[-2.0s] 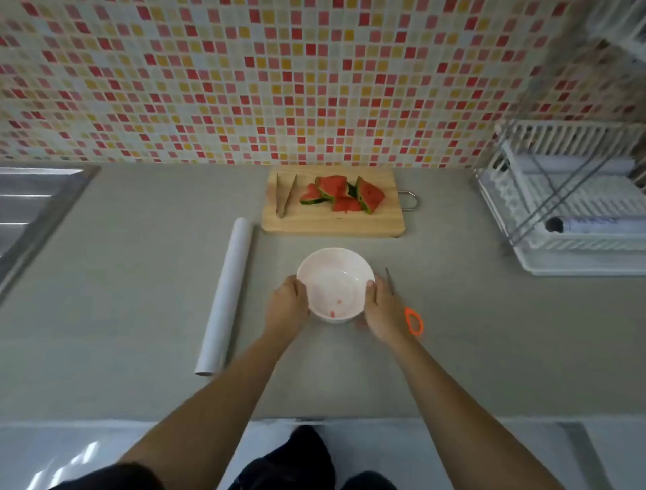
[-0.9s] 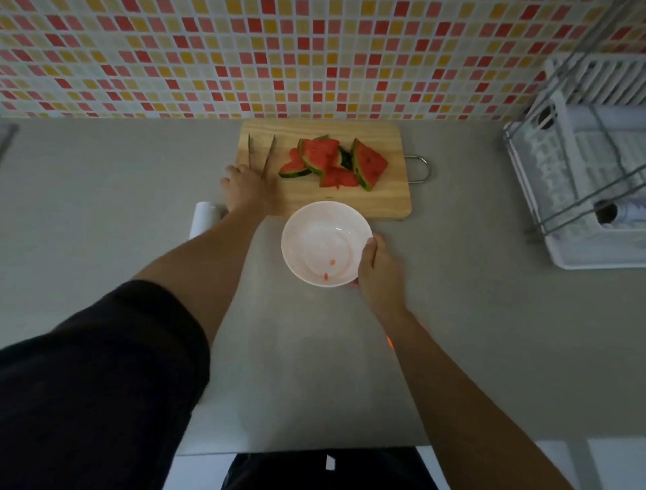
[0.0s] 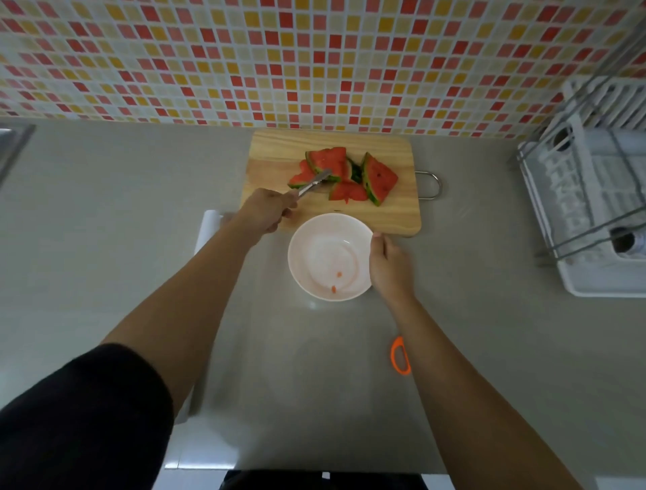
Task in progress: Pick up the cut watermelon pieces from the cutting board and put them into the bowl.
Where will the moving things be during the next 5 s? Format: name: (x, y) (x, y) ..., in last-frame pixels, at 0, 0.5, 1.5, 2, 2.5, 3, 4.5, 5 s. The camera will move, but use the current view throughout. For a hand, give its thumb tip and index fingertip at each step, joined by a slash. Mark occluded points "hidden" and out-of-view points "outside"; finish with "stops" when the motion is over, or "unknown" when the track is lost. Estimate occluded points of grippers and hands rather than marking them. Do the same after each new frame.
metal tongs: (305, 189) (300, 186) (298, 196) (317, 180) (317, 257) (337, 195) (299, 190) (312, 185)
watermelon wedge: (327, 162) (324, 162) (332, 267) stops
watermelon wedge with dark rind: (352, 170) (352, 170) (352, 170) (341, 164) (352, 274) (339, 289) stops
left hand: (296, 189)/(295, 209) (291, 186)/(292, 202) (287, 189)/(271, 206) (310, 183)/(311, 197) (307, 246)/(287, 260) (325, 192)/(315, 203) (291, 185)/(274, 207) (301, 187)/(298, 195)

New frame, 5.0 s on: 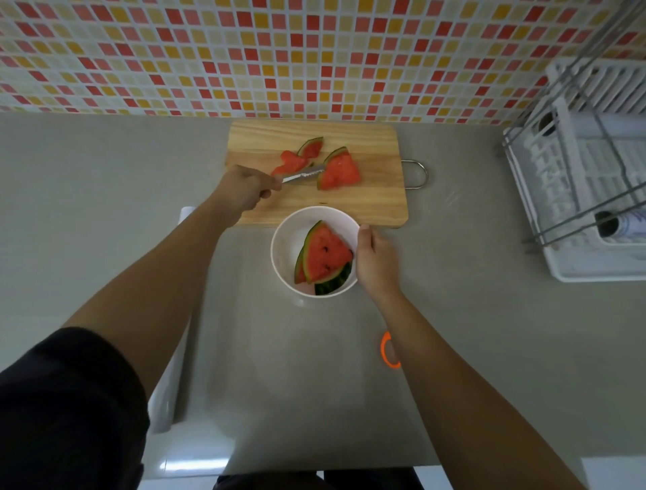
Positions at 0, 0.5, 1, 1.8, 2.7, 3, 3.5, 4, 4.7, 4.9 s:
metal tongs: (294, 177) (280, 242) (251, 178) (265, 243) (284, 154) (269, 165) (246, 230) (252, 165) (248, 171) (248, 171)
notched watermelon slice: (339, 171) (327, 269) stops
jagged watermelon slice: (290, 164) (290, 164) (290, 164) (317, 233) (336, 258) stops
small watermelon piece: (312, 147) (312, 147) (312, 147) (312, 147) (312, 146) (306, 156) (290, 243) stops
left hand: (282, 179)/(280, 188) (264, 230)/(261, 235) (244, 182)/(237, 177) (262, 244)/(263, 233) (275, 156)/(273, 168) (255, 171)/(257, 177) (234, 222)/(239, 216) (245, 174)/(240, 178) (275, 192)/(277, 221) (273, 216)/(276, 253)

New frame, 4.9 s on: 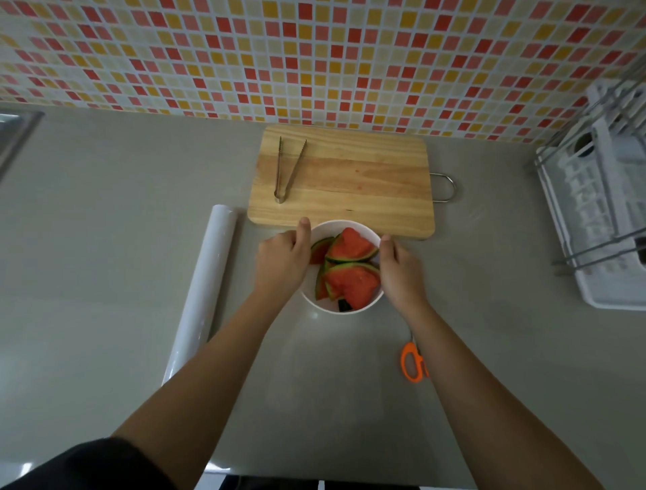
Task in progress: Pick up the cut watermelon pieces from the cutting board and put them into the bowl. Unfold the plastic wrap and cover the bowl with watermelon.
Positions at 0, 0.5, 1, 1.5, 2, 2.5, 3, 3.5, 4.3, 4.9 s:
white bowl: (342, 267) (340, 296) (337, 297) (344, 302) stops
roll of plastic wrap: (201, 299) (201, 299) (200, 311) (242, 290) (370, 263) (402, 256) (410, 234) (406, 248) (406, 279) (381, 260)
left hand: (303, 219)/(302, 256) (290, 236)/(294, 262) (206, 260)/(207, 264) (248, 225)/(251, 227) (377, 178)/(372, 135) (396, 176)/(384, 120) (393, 153)/(387, 98) (386, 152)/(393, 96) (382, 159)/(400, 116) (362, 149)/(367, 131)
right hand: (387, 239)/(378, 261) (388, 263)/(375, 282) (387, 262)/(375, 278) (389, 228)/(383, 222) (444, 72)/(428, 80) (481, 45)/(470, 43) (486, 30)/(468, 35) (469, 34)/(424, 60) outside (467, 12)/(432, 53)

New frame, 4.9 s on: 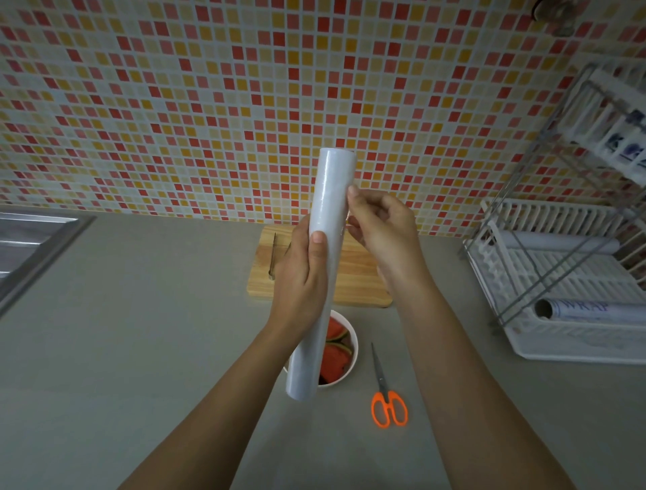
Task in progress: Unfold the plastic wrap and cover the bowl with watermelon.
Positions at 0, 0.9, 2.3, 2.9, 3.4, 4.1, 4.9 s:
roll of plastic wrap: (320, 273) (333, 287) (329, 248) (325, 231) (317, 215) (309, 196) (331, 163)
left hand: (317, 232)/(324, 225) (328, 243)/(333, 226) (320, 217)/(321, 197) (313, 198)/(322, 186) (304, 182)/(318, 182) (295, 163)/(310, 161) (330, 219)/(329, 212)
right hand: (356, 181)/(349, 192) (379, 183)/(361, 192) (343, 232)/(348, 240) (350, 247)/(353, 255) (330, 279)/(336, 281) (327, 293)/(335, 282) (349, 268)/(349, 269)

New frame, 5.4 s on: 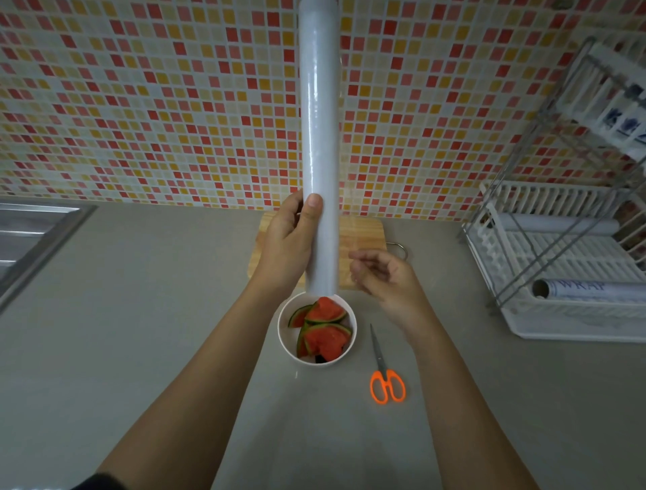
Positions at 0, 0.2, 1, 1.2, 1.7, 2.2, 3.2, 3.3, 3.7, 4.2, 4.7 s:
roll of plastic wrap: (321, 149) (326, 196) (320, 262) (313, 271) (306, 277) (309, 289) (304, 283) (303, 284) (322, 304) (296, 313) (308, 316)
left hand: (316, 193)/(328, 205) (319, 220)/(335, 228) (312, 282)/(319, 277) (313, 264)/(317, 276) (297, 264)/(311, 280) (307, 267)/(313, 279) (308, 266)/(309, 270) (306, 266)/(306, 268) (339, 294)/(316, 286) (303, 299)/(294, 294) (320, 304)/(302, 289)
right hand: (350, 259)/(349, 256) (381, 230)/(338, 248) (336, 235)/(325, 246) (332, 232)/(320, 234) (324, 252)/(313, 238) (330, 264)/(323, 243) (347, 263)/(344, 240) (347, 264)/(344, 242) (363, 286)/(358, 268) (380, 298)/(376, 284) (351, 246)/(341, 251)

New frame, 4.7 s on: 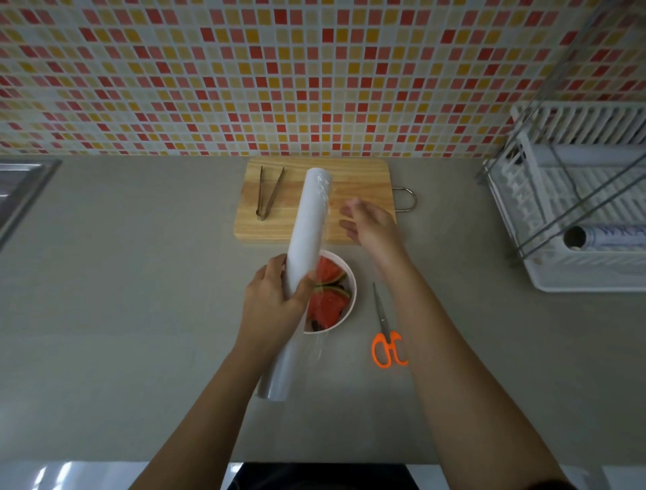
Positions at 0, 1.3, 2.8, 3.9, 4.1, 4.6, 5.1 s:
roll of plastic wrap: (298, 283) (334, 266) (273, 290) (257, 299) stops
left hand: (311, 270)/(290, 251) (347, 257)/(320, 239) (278, 280)/(277, 286) (267, 286)/(262, 283) stops
right hand: (348, 197)/(337, 203) (394, 215)/(383, 227) (364, 253)/(360, 270) (352, 262)/(345, 272) (350, 265)/(339, 273) (354, 265)/(353, 248) (364, 267)/(335, 276)

